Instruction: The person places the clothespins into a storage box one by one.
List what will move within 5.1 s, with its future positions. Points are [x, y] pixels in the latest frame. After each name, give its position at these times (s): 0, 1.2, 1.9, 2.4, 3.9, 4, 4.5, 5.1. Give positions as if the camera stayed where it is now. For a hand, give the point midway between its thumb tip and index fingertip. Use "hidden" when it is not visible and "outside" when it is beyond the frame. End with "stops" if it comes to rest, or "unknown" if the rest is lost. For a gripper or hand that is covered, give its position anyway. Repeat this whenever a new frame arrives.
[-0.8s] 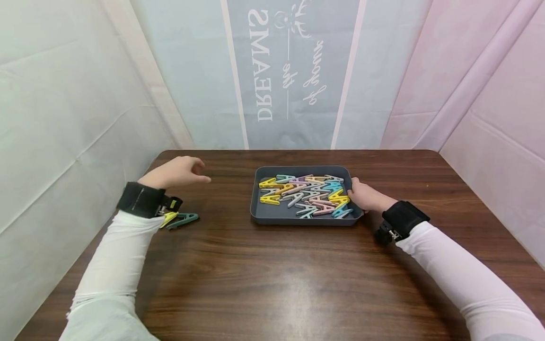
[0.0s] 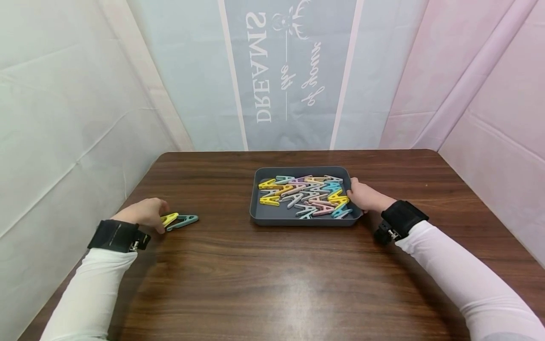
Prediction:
yellow clothespin: [169, 219] [167, 213] [223, 184] [268, 194] [268, 206] stops
left hand: [164, 224] [163, 220] [223, 190] [266, 199] [268, 208] [267, 204] [213, 185] [190, 214]

